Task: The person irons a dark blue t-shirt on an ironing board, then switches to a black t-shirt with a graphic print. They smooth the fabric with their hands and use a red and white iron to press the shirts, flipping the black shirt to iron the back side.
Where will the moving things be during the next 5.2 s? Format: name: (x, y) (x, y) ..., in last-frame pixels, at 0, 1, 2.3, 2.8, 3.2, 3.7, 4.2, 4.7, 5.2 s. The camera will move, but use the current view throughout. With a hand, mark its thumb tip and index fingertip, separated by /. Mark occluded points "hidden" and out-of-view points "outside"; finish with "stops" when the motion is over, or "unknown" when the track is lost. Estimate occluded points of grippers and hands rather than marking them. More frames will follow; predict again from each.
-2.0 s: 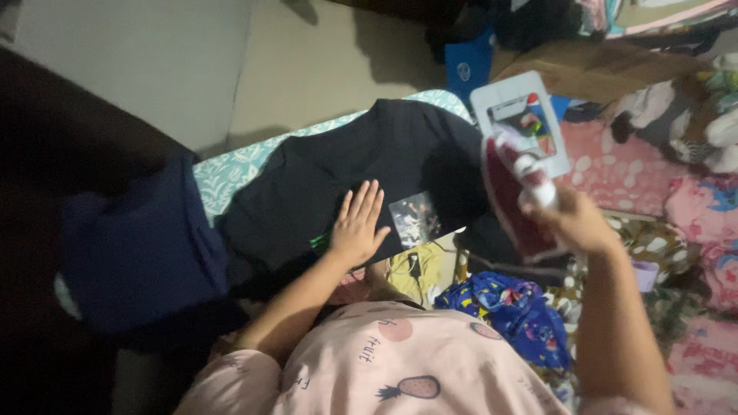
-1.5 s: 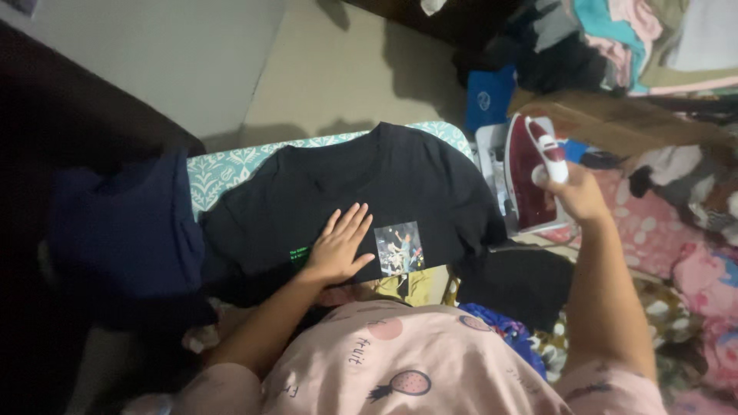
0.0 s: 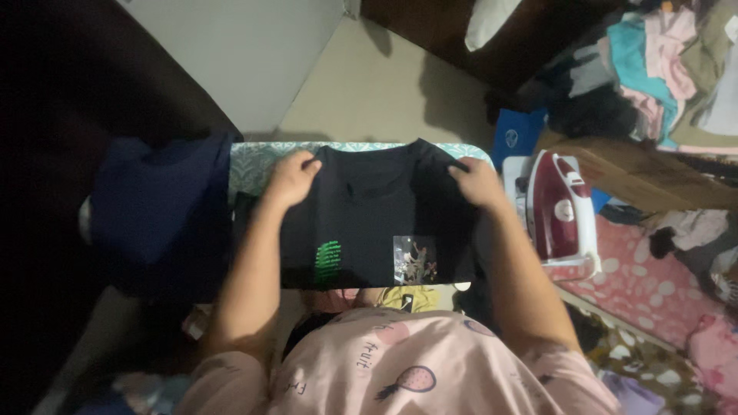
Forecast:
black t-shirt with graphic print: (364, 221) (376, 202) (373, 202) (363, 204) (353, 197) stops
left hand: (319, 163)/(313, 158) (290, 169)/(265, 156) (271, 229)/(262, 231) (356, 232)/(348, 202) (413, 232)/(414, 199) stops
right hand: (451, 171)/(456, 168) (487, 175)/(513, 164) (492, 218)/(505, 214) (480, 192)/(487, 187) (470, 173)/(492, 159) (440, 205)/(465, 175) (455, 181)/(484, 158) (473, 173)/(486, 165) (497, 156)/(498, 157)

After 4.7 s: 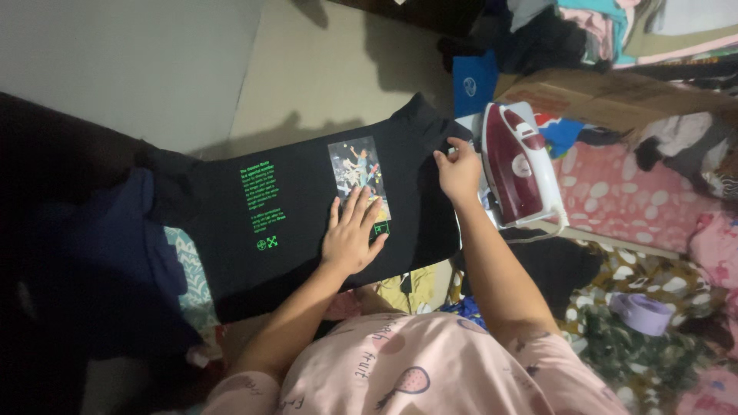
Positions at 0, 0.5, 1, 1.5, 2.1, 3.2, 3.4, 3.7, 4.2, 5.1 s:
red and white iron: (519, 166) (519, 166) (519, 166) (529, 170) (533, 168) (536, 169) (532, 169) (533, 170) (537, 169) (412, 258)
left hand: (384, 235)/(378, 197) (384, 237)/(378, 199) (399, 220)/(395, 191) (442, 156)/(444, 145) (447, 124)/(440, 125) (412, 85)/(408, 105) (434, 138)/(434, 135) (444, 155)/(446, 146) (448, 124)/(440, 126) (360, 194)/(353, 161)
right hand: (436, 153)/(448, 141) (456, 131)/(458, 132) (545, 151)/(557, 142) (529, 162)/(530, 155) (528, 160)/(528, 152) (529, 161)/(528, 155) (527, 160)/(527, 156) (528, 161)/(527, 156) (530, 160)/(527, 156) (411, 266)/(419, 231)

